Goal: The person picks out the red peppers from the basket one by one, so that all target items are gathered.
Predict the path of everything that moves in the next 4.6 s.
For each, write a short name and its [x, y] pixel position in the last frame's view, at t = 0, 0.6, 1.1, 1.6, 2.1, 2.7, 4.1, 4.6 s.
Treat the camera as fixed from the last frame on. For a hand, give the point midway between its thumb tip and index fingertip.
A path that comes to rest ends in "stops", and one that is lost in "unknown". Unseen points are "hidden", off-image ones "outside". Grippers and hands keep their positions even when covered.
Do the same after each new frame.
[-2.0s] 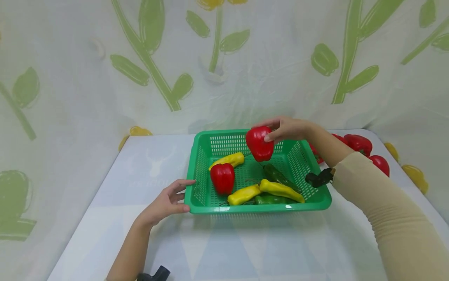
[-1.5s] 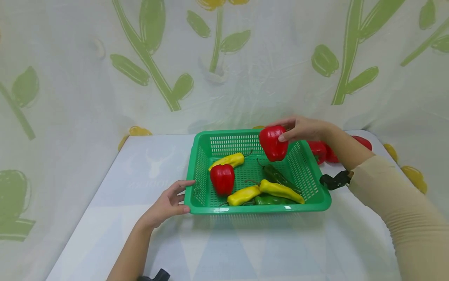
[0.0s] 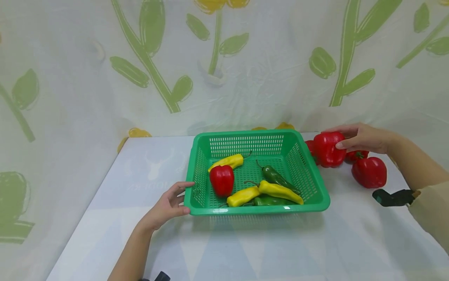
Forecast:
red bell pepper: [328, 149] [342, 165] [339, 173] [341, 172] [345, 172] stops
right hand: [330, 144] [343, 160] [337, 168] [339, 167] [340, 165] [340, 166] [319, 142] [305, 136]

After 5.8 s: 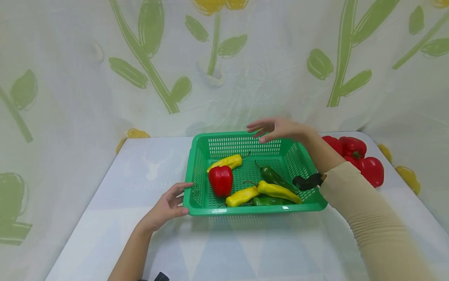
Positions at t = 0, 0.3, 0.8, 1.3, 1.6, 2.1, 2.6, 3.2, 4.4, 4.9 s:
right hand: [252, 136] [237, 140] [219, 154] [213, 167] [214, 171] [215, 174] stops

